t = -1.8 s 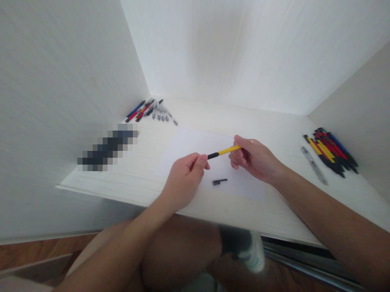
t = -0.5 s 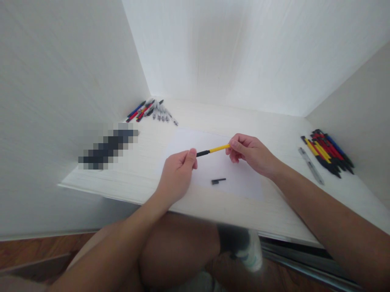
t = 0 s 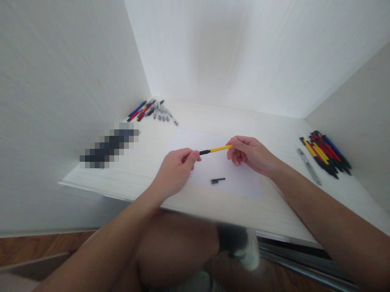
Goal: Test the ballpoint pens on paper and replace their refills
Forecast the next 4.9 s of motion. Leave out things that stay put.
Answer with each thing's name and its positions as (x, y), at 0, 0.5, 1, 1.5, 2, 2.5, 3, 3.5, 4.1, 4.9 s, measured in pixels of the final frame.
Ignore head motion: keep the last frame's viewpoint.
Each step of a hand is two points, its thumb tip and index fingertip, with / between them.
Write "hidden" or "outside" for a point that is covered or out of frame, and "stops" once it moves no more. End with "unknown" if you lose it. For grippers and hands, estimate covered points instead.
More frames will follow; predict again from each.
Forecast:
yellow pen barrel: (222, 148) (223, 151) (226, 147) (231, 141) (235, 141) (232, 153) (233, 155) (234, 156) (231, 164) (237, 175)
black pen grip section: (204, 152) (205, 153) (204, 153) (200, 151) (195, 150) (196, 154) (198, 155) (198, 155) (198, 155) (193, 150)
left hand: (198, 152)/(200, 164) (199, 151)/(202, 167) (198, 153)/(201, 161) (193, 154)/(195, 160) (189, 153)/(190, 158) (191, 155)/(192, 160) (193, 156)/(194, 161) (193, 156)/(194, 162) (193, 157)/(195, 163) (186, 153)/(188, 156)
right hand: (229, 140)/(231, 153) (226, 147)/(227, 150) (227, 150)/(229, 145) (235, 140)/(235, 136) (237, 139)/(237, 135) (228, 150)/(231, 148) (227, 154)/(229, 150) (228, 156)/(229, 151) (228, 154)/(228, 155) (223, 154)/(220, 158)

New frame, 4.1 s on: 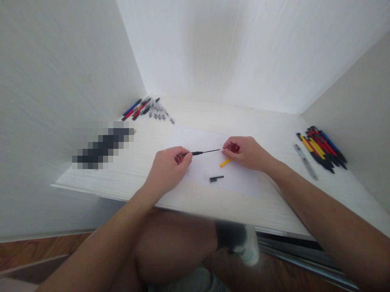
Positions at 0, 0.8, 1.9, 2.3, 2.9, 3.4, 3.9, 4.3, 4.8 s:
yellow pen barrel: (227, 161) (234, 172) stops
thin pen refill: (210, 151) (213, 149) (209, 155) (210, 156) (213, 153) (213, 154) (210, 158) (209, 160) (212, 155)
left hand: (189, 155)/(191, 161) (183, 151)/(184, 154) (202, 161)/(201, 156) (199, 159)/(201, 161) (191, 157)/(190, 161) (192, 158)/(190, 162) (199, 160)/(198, 164) (200, 161)/(200, 165) (192, 162)/(188, 148)
right hand: (225, 152)/(225, 153) (220, 151)/(218, 155) (219, 156)/(215, 160) (218, 158)/(214, 161) (220, 155)/(217, 159) (220, 156)/(216, 159) (218, 158)/(214, 162) (217, 161)/(214, 165) (220, 157)/(215, 160)

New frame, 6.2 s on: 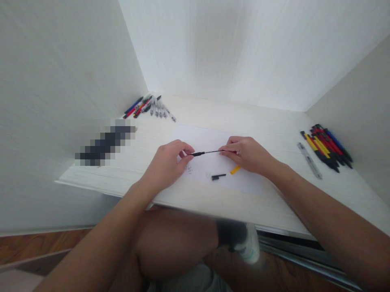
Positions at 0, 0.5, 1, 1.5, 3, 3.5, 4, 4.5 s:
black pen grip section: (197, 154) (208, 161) (210, 161) (193, 153) hidden (182, 156) stops
thin pen refill: (214, 152) (216, 159) (219, 158) (206, 146) (200, 150) stops
left hand: (188, 155)/(193, 154) (201, 162)/(205, 163) (206, 163)/(211, 160) (191, 155)/(195, 153) (201, 170)/(206, 169) (201, 168)/(207, 168) (201, 165)/(207, 164) (201, 165)/(208, 163)
right hand: (224, 152)/(222, 157) (220, 161)/(218, 165) (219, 159)/(210, 160) (222, 152)/(224, 133) (212, 170)/(207, 173) (213, 169)/(211, 171) (214, 167)/(211, 170) (218, 163)/(210, 164)

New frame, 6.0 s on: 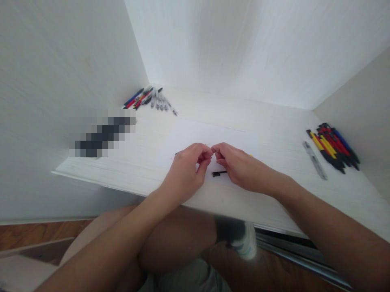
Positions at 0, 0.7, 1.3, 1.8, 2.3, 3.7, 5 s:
yellow pen barrel: hidden hidden hidden hidden hidden (236, 168) (245, 167)
right hand: (222, 161)/(209, 157) (221, 160)/(208, 155) (221, 160)/(208, 154) (222, 161)/(208, 155) (219, 162)/(210, 151) (218, 153)/(220, 149) (239, 171)/(241, 172)

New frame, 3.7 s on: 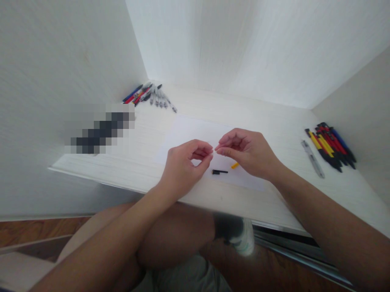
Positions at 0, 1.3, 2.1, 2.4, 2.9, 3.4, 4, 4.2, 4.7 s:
yellow pen barrel: (235, 165) (244, 164) (227, 143) (226, 144) (224, 145) (222, 147) (220, 151) (219, 153) (224, 149)
left hand: (208, 155)/(212, 153) (207, 156)/(213, 158) (208, 155)/(212, 157) (207, 155)/(213, 157) (206, 153)/(213, 155) (206, 155)/(213, 156) (212, 152)/(214, 154) (213, 152)/(215, 154) (205, 147)/(207, 134)
right hand: (217, 150)/(220, 146) (238, 168)/(240, 169) (230, 143)/(225, 144) (228, 144)/(224, 144) (227, 144)/(222, 146) (227, 147)/(220, 150) (219, 153)/(213, 156) (218, 156)/(212, 158) (222, 146)/(219, 148)

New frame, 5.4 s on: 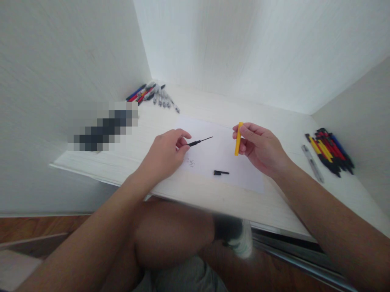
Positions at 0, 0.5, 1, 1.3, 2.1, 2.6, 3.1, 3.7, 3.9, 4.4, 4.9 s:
yellow pen barrel: (239, 139) (232, 143) (234, 135) (233, 136) (226, 148) (226, 150) (225, 152) (232, 152) stops
black pen grip section: (193, 144) (191, 128) (182, 123) (189, 128) (212, 145) (213, 147) (212, 148) (213, 149) (214, 149) (215, 150) (212, 148)
thin pen refill: (206, 139) (212, 132) (205, 125) (210, 132) hidden hidden hidden hidden hidden hidden hidden
left hand: (185, 147)/(190, 140) (185, 127)/(178, 122) (176, 120)/(167, 121) (181, 125)/(174, 123) (205, 143)/(202, 142) (207, 145)/(204, 143) (208, 148)/(205, 139) (211, 150)/(206, 139) (212, 150)/(206, 140) (211, 152)/(208, 143) (209, 148)/(203, 140)
right hand: (238, 127)/(235, 132) (228, 142)/(227, 135) (231, 137)/(226, 134) (231, 139)/(224, 136) (223, 150)/(217, 149) (223, 153)/(217, 154) (222, 153)/(219, 153) (221, 155)/(220, 154) (221, 155)/(225, 158) (219, 159)/(228, 156) (222, 156)/(225, 150)

